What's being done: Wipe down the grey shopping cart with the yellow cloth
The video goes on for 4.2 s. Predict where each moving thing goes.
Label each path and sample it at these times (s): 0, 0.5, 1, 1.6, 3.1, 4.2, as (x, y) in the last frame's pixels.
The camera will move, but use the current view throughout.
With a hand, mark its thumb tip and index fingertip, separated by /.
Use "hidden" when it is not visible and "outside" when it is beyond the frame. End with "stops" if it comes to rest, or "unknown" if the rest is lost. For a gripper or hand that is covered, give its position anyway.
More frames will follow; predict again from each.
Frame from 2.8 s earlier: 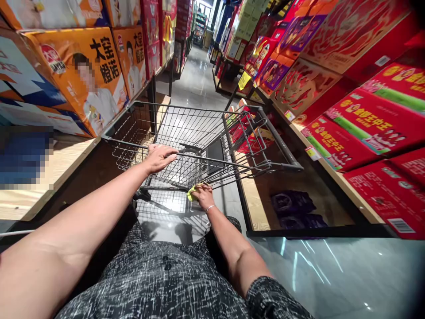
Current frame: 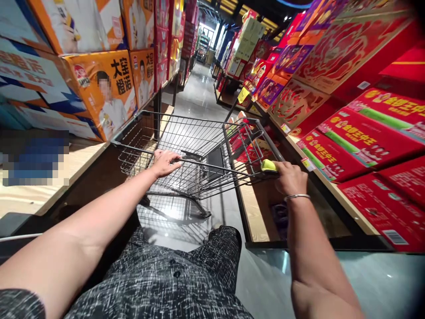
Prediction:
yellow cloth: (268, 167) (271, 176) (247, 187) (213, 167) hidden (254, 203)
left hand: (182, 163)/(181, 161) (181, 157)/(182, 159) (191, 162)/(194, 156) (202, 188)/(205, 181) (189, 178)/(192, 178) (173, 164)/(181, 164)
right hand: (279, 174)/(272, 163) (283, 186)/(272, 180) (260, 199)/(248, 189) (229, 171)/(211, 159) (242, 188)/(240, 188) (271, 211)/(256, 197)

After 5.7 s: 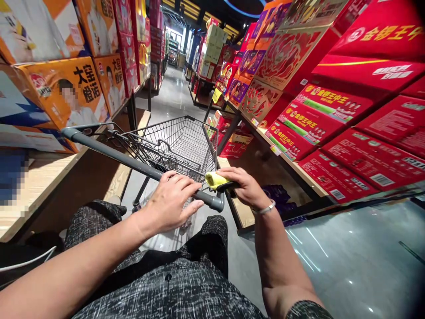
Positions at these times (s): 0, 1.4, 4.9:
yellow cloth: (216, 181) hidden (189, 144)
left hand: (203, 202)/(203, 188) (115, 142)/(121, 136) unknown
right hand: (228, 183)/(215, 174) (176, 163)/(170, 155) (195, 141)/(193, 141)

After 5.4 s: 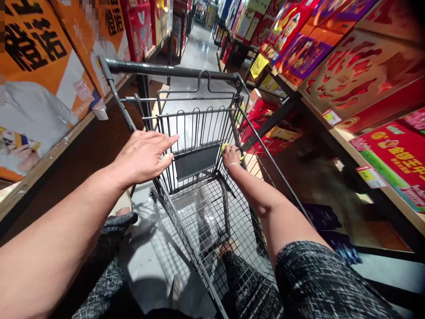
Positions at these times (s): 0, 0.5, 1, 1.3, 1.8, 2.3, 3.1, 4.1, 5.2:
grey wire shopping cart: (209, 195) (212, 196) (217, 201) (217, 201) (215, 198) (214, 200) (211, 204) (212, 202) (215, 200)
yellow cloth: (226, 149) (191, 191) (170, 174) (178, 210) (231, 175) (231, 173) hidden (233, 202) (194, 235)
left hand: (173, 154)/(180, 137) (175, 153)/(182, 139) (173, 139)/(180, 129) (183, 154)/(179, 134) (183, 156)/(181, 140) (200, 183)/(194, 167) (197, 177)/(196, 161) (195, 173)/(196, 153) (213, 192)/(207, 180)
right hand: (225, 154)/(224, 152) (192, 202)/(192, 189) (171, 182)/(168, 155) (183, 217)/(173, 207) (234, 178)/(229, 175) (232, 179)/(227, 172) unknown

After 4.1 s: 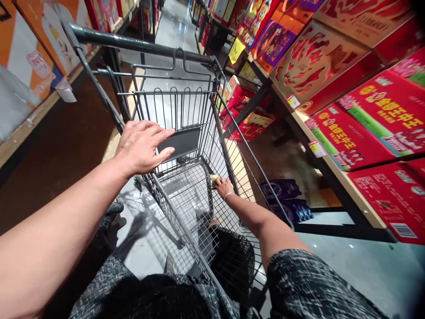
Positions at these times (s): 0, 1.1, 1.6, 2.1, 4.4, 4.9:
grey wire shopping cart: (193, 173) (196, 172) (196, 165) (192, 167) (197, 172) (196, 173)
yellow cloth: (215, 181) (182, 212) (182, 178) (209, 198) (222, 209) (219, 209)
left hand: (175, 148)/(176, 132) (193, 163)/(188, 157) (189, 147)/(181, 149) (190, 147)/(177, 151) (185, 165)/(179, 167) (188, 167)/(182, 169)
right hand: (219, 185)/(213, 182) (190, 223)/(184, 205) (180, 184)/(181, 161) (208, 213)/(206, 199) (217, 205)/(220, 202) (220, 211)/(220, 211)

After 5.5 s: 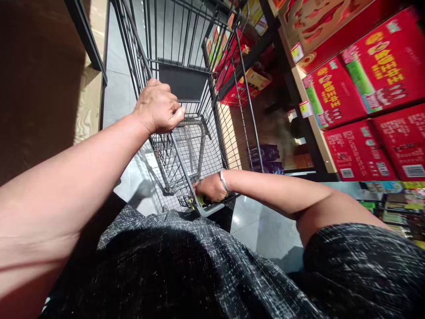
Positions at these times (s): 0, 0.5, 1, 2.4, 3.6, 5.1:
grey wire shopping cart: (193, 120) (198, 123) (197, 125) (198, 102) (231, 91) (226, 105)
yellow cloth: (199, 197) (212, 197) (198, 215) (247, 148) (117, 78) (170, 89)
left hand: (186, 110)/(175, 116) (186, 115)/(174, 123) (186, 117)/(174, 127) (228, 132)/(223, 123) outside/(88, 46) (135, 93)/(153, 81)
right hand: (207, 197)/(193, 199) (227, 197)/(210, 194) (215, 217)/(191, 221) (257, 156)/(246, 145) (121, 114)/(82, 103) (175, 98)/(161, 74)

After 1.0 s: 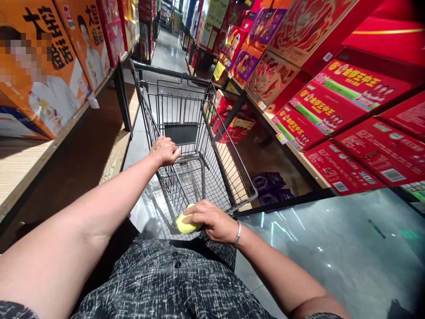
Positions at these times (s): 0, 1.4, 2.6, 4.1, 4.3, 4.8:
grey wire shopping cart: (189, 155) (191, 142) (199, 132) (205, 140) (203, 139) (202, 137)
yellow cloth: (188, 222) (235, 172) (142, 133) (169, 136) (166, 156) (170, 153)
left hand: (181, 150)/(173, 158) (211, 158)/(209, 153) (115, 120)/(133, 123) (150, 139)/(160, 133) (146, 137)/(157, 132) (153, 138)/(155, 130)
right hand: (204, 225)/(181, 225) (245, 177)/(234, 169) (141, 150)/(124, 145) (173, 139)/(165, 129) (168, 161)/(160, 160) (172, 160)/(164, 156)

